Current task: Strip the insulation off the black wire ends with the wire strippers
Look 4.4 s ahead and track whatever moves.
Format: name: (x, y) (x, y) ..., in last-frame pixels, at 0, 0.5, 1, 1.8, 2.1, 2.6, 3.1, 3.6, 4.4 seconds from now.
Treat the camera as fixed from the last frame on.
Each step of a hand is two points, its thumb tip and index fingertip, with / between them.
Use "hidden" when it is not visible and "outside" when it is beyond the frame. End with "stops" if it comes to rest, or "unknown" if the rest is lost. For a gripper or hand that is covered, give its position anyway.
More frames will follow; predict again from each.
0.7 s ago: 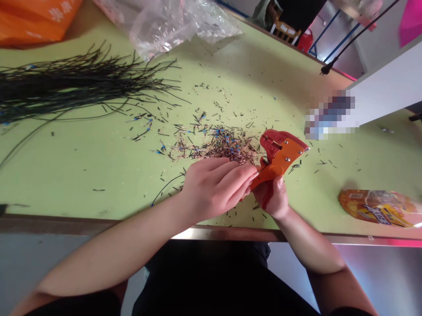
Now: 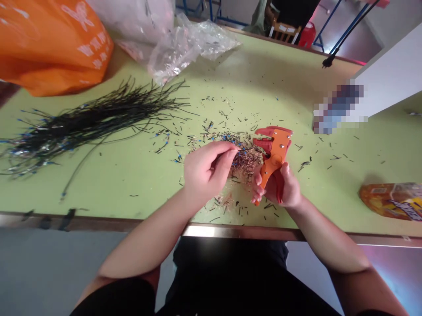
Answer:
orange wire stripper: (275, 158) (267, 166) (265, 166) (288, 170) (311, 143) (277, 160) (276, 165) stops
left hand: (233, 151)/(236, 152) (236, 150)/(237, 153) (235, 150)/(236, 155) (209, 134)/(213, 142) (203, 122)/(206, 131) (230, 148)/(234, 150) (233, 149)/(236, 151) (231, 148)/(235, 151) (226, 144)/(225, 148)
right hand: (287, 161)/(259, 184) (280, 173)/(255, 196) (273, 170)/(259, 197) (304, 179)/(287, 195) (301, 156)/(280, 148) (265, 174)/(257, 176) (269, 176)/(259, 186) (266, 174)/(263, 192) (276, 176)/(266, 193)

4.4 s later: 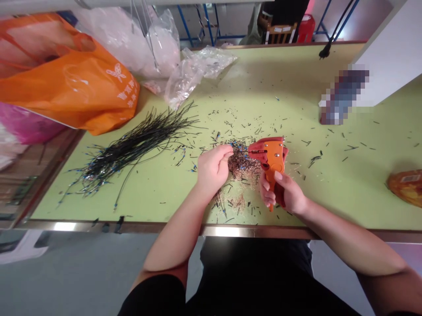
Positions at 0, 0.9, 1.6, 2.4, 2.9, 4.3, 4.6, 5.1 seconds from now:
orange wire stripper: (274, 164) (278, 159) (287, 161) (273, 160) (268, 169) (304, 144) (275, 161) (274, 163)
thin black wire: (237, 151) (260, 162) (254, 159) (245, 155) (245, 159) hidden (255, 161) hidden
left hand: (227, 150)/(229, 153) (252, 168)/(256, 167) (260, 178)/(263, 177) (238, 158)/(243, 159) (240, 158)/(243, 160) (216, 139)/(220, 148) (248, 162)/(249, 165) (255, 169)/(255, 172)
right hand: (275, 173)/(270, 190) (279, 165)/(261, 169) (281, 166)/(256, 168) (284, 157)/(263, 183) (278, 168)/(260, 195) (312, 143)/(287, 159) (278, 166)/(256, 175) (278, 165)/(258, 167)

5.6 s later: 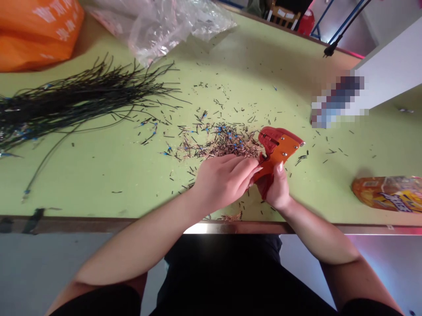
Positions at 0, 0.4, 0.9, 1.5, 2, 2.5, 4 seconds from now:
orange wire stripper: (276, 156) (273, 155) (271, 155) (266, 160) (292, 130) (313, 108) (315, 104)
left hand: (257, 166)/(254, 170) (255, 167)/(254, 172) (233, 145)/(240, 144) (233, 142)/(234, 142) (231, 141)/(230, 142) (236, 144)/(233, 146) (235, 143)/(231, 144)
right hand: (278, 160)/(252, 166) (272, 161)/(251, 177) (286, 149)/(256, 176) (280, 155)/(252, 183) (283, 138)/(278, 136) (314, 123)/(315, 112) (316, 120)/(317, 110)

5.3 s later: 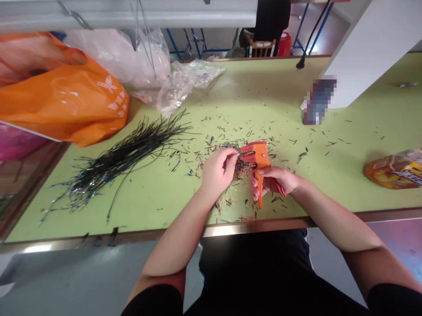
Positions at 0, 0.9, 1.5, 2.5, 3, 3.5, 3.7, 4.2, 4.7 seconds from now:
orange wire stripper: (261, 166) (259, 166) (260, 166) (276, 153) (266, 161) (269, 159) (270, 157) (267, 159) (262, 165)
thin black wire: (241, 154) (238, 155) (242, 155) (250, 160) (255, 162) hidden hidden hidden (243, 153)
left hand: (235, 155)/(237, 155) (234, 157)/(237, 157) (234, 156)/(236, 159) (232, 152)/(233, 152) (248, 165)/(248, 169) (252, 169)/(252, 172) (253, 169)/(252, 172) (252, 170)/(253, 173) (235, 156)/(237, 158)
right hand: (257, 173)/(257, 186) (255, 169)/(254, 186) (252, 166)/(257, 185) (276, 157)/(263, 160) (268, 164)/(253, 165) (272, 161)/(253, 163) (276, 158)/(256, 161) (268, 161)/(254, 172) (269, 158)/(254, 180)

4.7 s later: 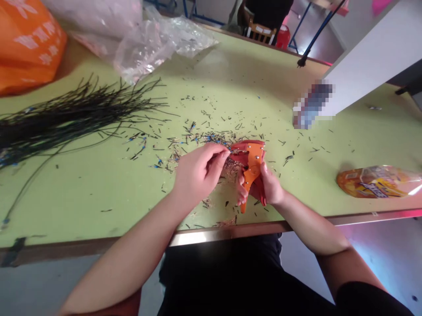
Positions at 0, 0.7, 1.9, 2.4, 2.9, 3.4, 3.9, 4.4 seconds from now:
orange wire stripper: (253, 168) (250, 167) (253, 167) (264, 170) (277, 152) (259, 159) stops
right hand: (263, 162)/(242, 183) (260, 163)/(242, 181) (252, 167)/(246, 186) (283, 169)/(256, 189) (283, 151)/(261, 162) (270, 160)/(240, 170) unknown

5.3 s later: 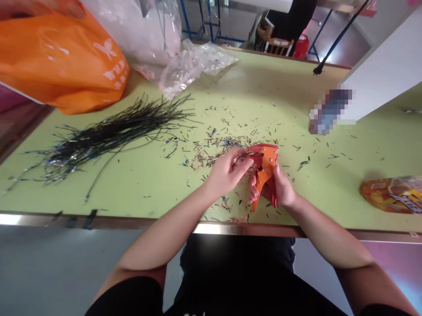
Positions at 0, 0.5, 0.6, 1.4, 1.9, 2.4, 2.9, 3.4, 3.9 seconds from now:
orange wire stripper: (266, 169) (253, 163) (257, 160) (260, 162) (259, 161) (257, 160) (255, 160) (259, 161) (264, 161)
thin black wire: (250, 154) (244, 151) (242, 145) (239, 146) (239, 148) (237, 150) (235, 146) stops
left hand: (251, 159)/(248, 159) (244, 151)/(247, 155) (239, 149)/(242, 152) (231, 150)/(235, 150) (230, 152)/(233, 156) (227, 152)/(229, 158) (226, 148)/(229, 153) (230, 147)/(232, 149) (229, 147)/(231, 152)
right hand: (275, 164)/(253, 184) (254, 185)/(241, 184) (257, 179)/(245, 180) (267, 176)/(250, 185) (262, 176)/(249, 183) (255, 174)/(255, 184) (264, 172)/(249, 183) (274, 172)/(250, 184) (276, 175)/(251, 183)

